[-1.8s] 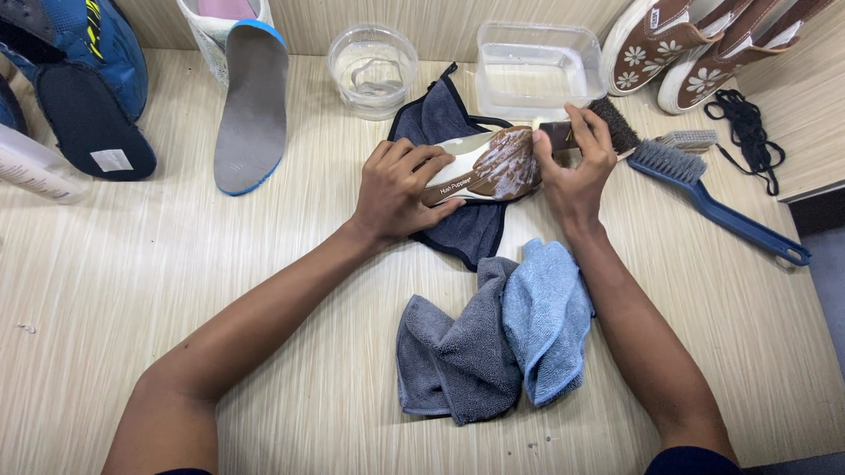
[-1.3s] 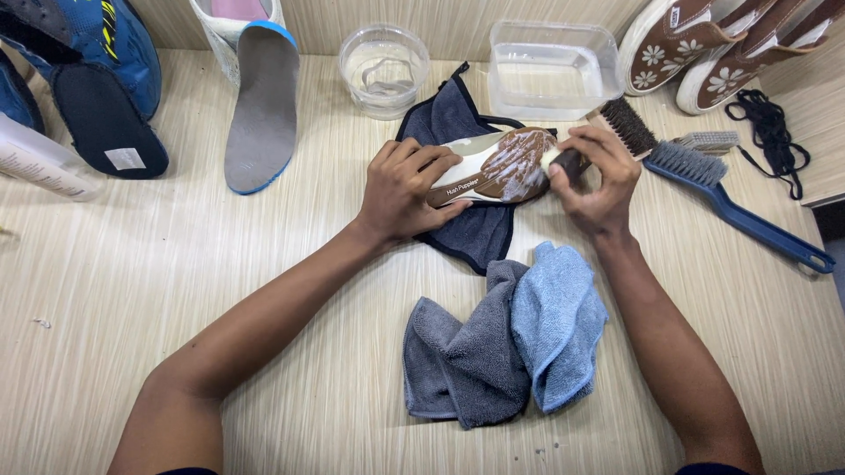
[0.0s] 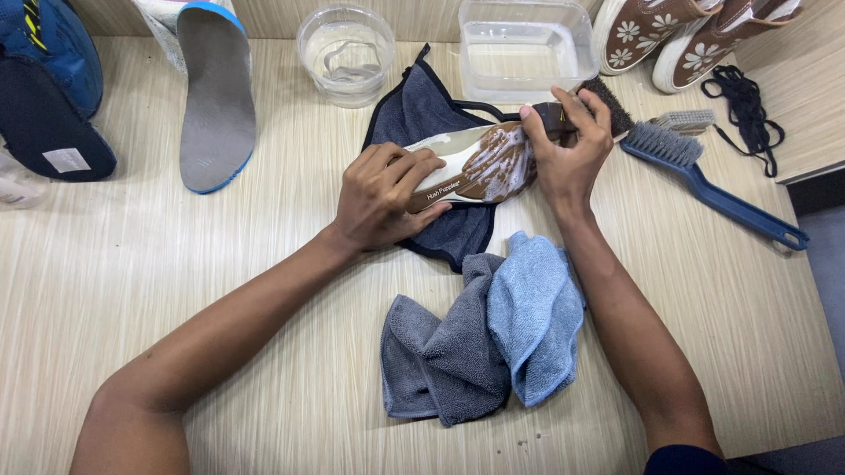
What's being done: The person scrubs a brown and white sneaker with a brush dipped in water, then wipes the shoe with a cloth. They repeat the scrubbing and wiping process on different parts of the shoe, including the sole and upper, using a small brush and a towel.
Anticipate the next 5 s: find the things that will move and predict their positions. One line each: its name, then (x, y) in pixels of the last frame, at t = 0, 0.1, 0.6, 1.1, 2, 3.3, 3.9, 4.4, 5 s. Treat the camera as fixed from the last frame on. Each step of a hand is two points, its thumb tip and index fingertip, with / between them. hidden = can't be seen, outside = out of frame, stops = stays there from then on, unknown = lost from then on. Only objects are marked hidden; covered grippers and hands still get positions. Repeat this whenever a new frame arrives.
dark wooden block brush with pale bristles: (554, 120) (532, 136) (519, 139) (531, 140) (522, 140) (519, 149) (497, 160) (477, 193) (519, 168)
left hand: (445, 197)/(444, 162) (443, 200)/(443, 160) (449, 202)/(439, 177) (455, 203)/(432, 191) (455, 195)/(439, 169) (433, 229)/(443, 128) (434, 237)/(449, 149) (434, 241)/(450, 148) (437, 234)/(447, 141)
right hand: (521, 118)/(555, 94) (500, 136)/(535, 100) (484, 142)/(515, 105) (490, 149)/(522, 109) (486, 146)/(514, 121) (492, 143)/(512, 117) (463, 169)/(481, 144) (441, 219)/(451, 196) (481, 181)/(501, 166)

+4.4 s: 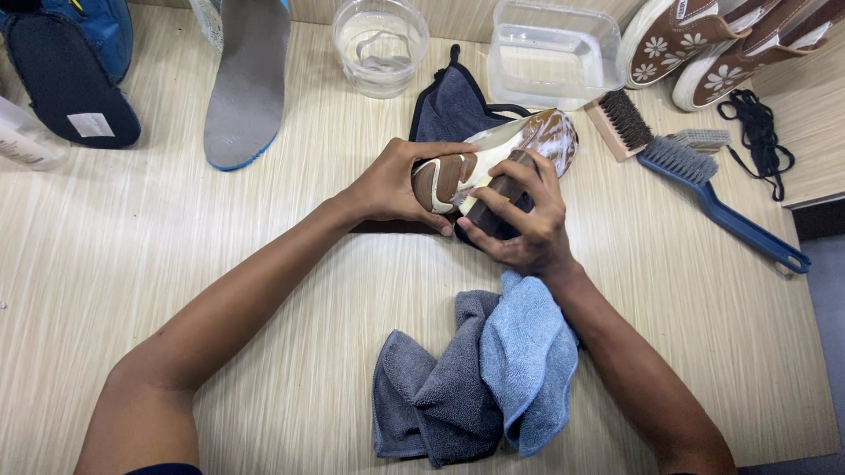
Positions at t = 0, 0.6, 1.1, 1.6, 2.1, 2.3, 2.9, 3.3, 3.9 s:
dark wooden block brush with pale bristles: (499, 193) (541, 170) (536, 164) (475, 192) (521, 148) (481, 192) (491, 200) (509, 200) (504, 201)
left hand: (453, 237)/(476, 146) (457, 230)/(473, 139) (454, 230)/(481, 159) (454, 224)/(480, 154) (458, 222)/(483, 148) (457, 224)/(480, 151) (465, 238)/(481, 148) (461, 222)/(470, 139) (462, 224)/(469, 142)
right hand: (460, 216)/(473, 194) (502, 181)/(524, 167) (499, 171)/(520, 156) (437, 224)/(451, 198) (481, 155)/(501, 139) (445, 219)/(459, 200) (464, 207)/(479, 192) (469, 218)/(486, 204) (460, 211)/(479, 195)

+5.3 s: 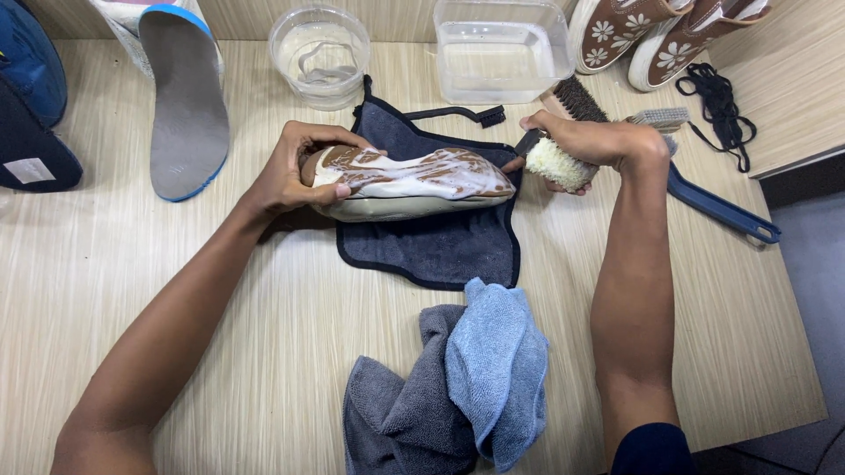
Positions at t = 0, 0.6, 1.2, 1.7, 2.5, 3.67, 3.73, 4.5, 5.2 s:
brown and white sneaker: (409, 182) (433, 167) (433, 164) (435, 170) (436, 169) (442, 173) (448, 175) (455, 167) (457, 176)
dark wooden block brush with pale bristles: (554, 160) (550, 122) (505, 8) (505, 35) (511, 19) (437, 173) (400, 219) (398, 168) (407, 215)
left hand: (349, 191)/(373, 154) (388, 190)/(393, 141) (391, 175)/(397, 139) (396, 200)/(405, 151) (396, 200)/(405, 151) (409, 237)/(413, 145) (408, 236)/(418, 157) (403, 213)/(406, 184) (402, 230)/(420, 179)
right hand: (522, 118)/(518, 154) (539, 76)/(536, 66) (504, 29)/outside (500, 56)/(502, 15) (501, 44)/(514, 2) (405, 227)/(422, 167) (393, 252)/(402, 186) (369, 213)/(369, 145) (382, 262)/(387, 213)

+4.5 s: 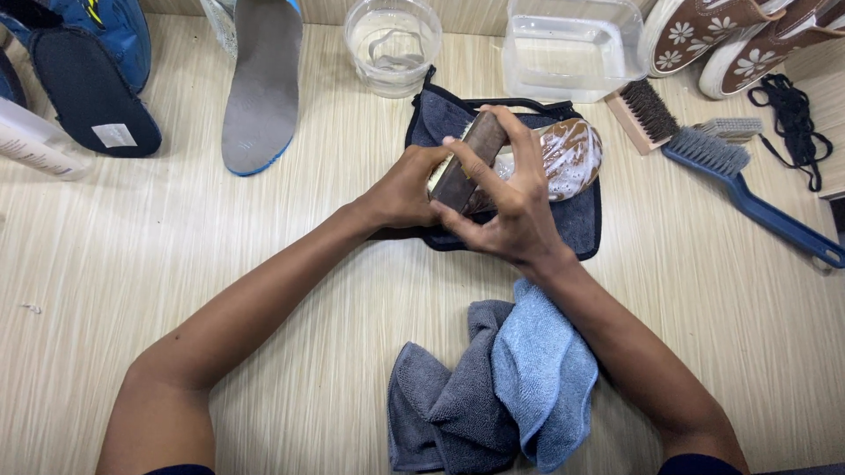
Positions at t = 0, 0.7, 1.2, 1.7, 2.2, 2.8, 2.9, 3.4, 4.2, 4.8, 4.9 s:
dark wooden block brush with pale bristles: (467, 164) (464, 211) (449, 197) (494, 156) (483, 168) (466, 174) (497, 150) (449, 192) (451, 190) (438, 200) (451, 185)
left hand: (457, 209)/(464, 180) (455, 226)/(479, 177) (449, 235)/(464, 190) (451, 229)/(477, 179) (447, 231)/(477, 177) (454, 231)/(479, 178) (456, 231)/(476, 175) (448, 229)/(468, 188) (445, 243)/(458, 204) (452, 223)/(475, 180) (441, 231)/(461, 191)
right hand: (432, 205)/(443, 139) (434, 255)/(445, 207) (417, 239)/(429, 193) (454, 172)/(485, 140) (444, 194)/(470, 151) (429, 189)/(458, 157) (451, 155)/(486, 139) (409, 215)/(426, 187) (404, 221)/(430, 188) (397, 234)/(416, 194) (403, 217)/(427, 178)

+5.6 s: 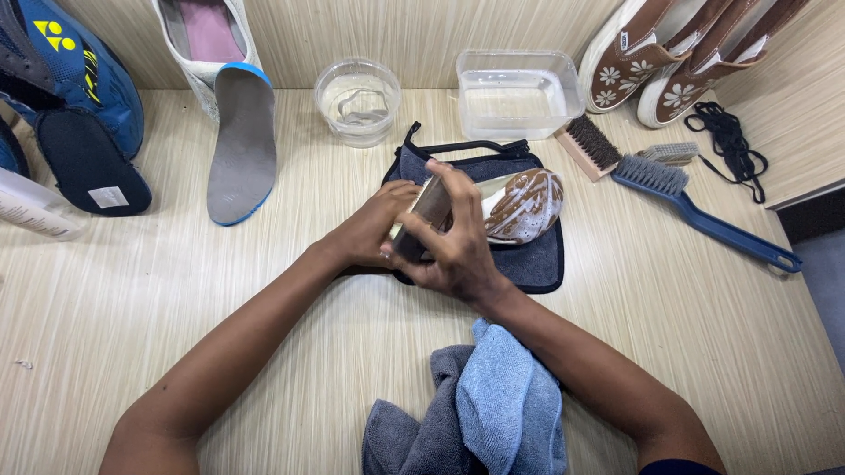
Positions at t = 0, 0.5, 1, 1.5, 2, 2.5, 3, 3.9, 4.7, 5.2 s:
dark wooden block brush with pale bristles: (421, 218) (434, 187) (403, 245) (427, 209) (453, 197) (421, 231) (418, 231) (434, 203) (448, 189) (405, 231)
right hand: (379, 249)/(401, 219) (393, 225)/(403, 187) (388, 293)/(372, 252) (398, 240)/(405, 212) (421, 223)/(429, 196) (398, 263)/(396, 239) (399, 269)/(388, 248) (400, 234)/(412, 179) (416, 215)/(430, 175) (381, 271)/(380, 226)

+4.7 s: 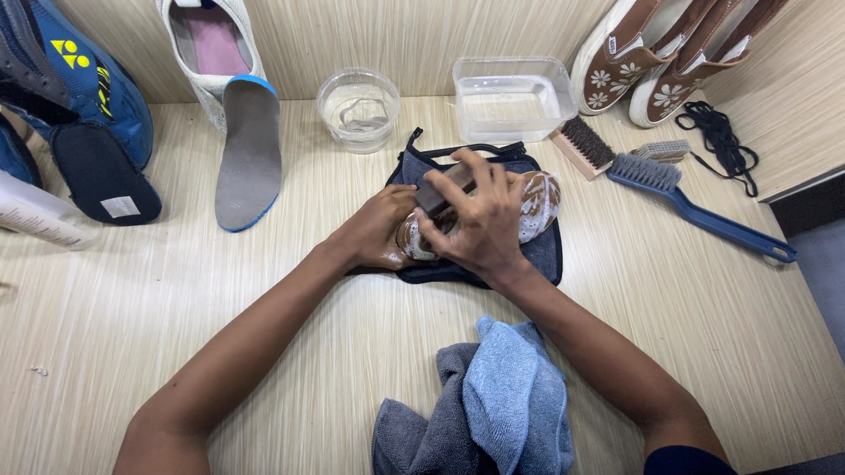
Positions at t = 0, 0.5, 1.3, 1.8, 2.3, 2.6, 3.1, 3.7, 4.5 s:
dark wooden block brush with pale bristles: (446, 190) (407, 232) (413, 226) (423, 207) (409, 234) (409, 242) (438, 208) (418, 225) (449, 216)
left hand: (417, 266)/(424, 224) (417, 259)/(433, 223) (420, 260)/(436, 220) (423, 248)/(429, 221) (421, 246)/(424, 224) (425, 248)/(427, 219) (433, 252)/(425, 221) (418, 262)/(423, 221) (421, 254)/(428, 203)
right hand: (417, 216)/(429, 178) (384, 271)/(382, 228) (389, 263)/(390, 221) (394, 243)/(400, 199) (395, 280)/(380, 230) (398, 280)/(400, 206) (419, 249)/(444, 163) (400, 268)/(406, 201) (429, 250)/(437, 201)

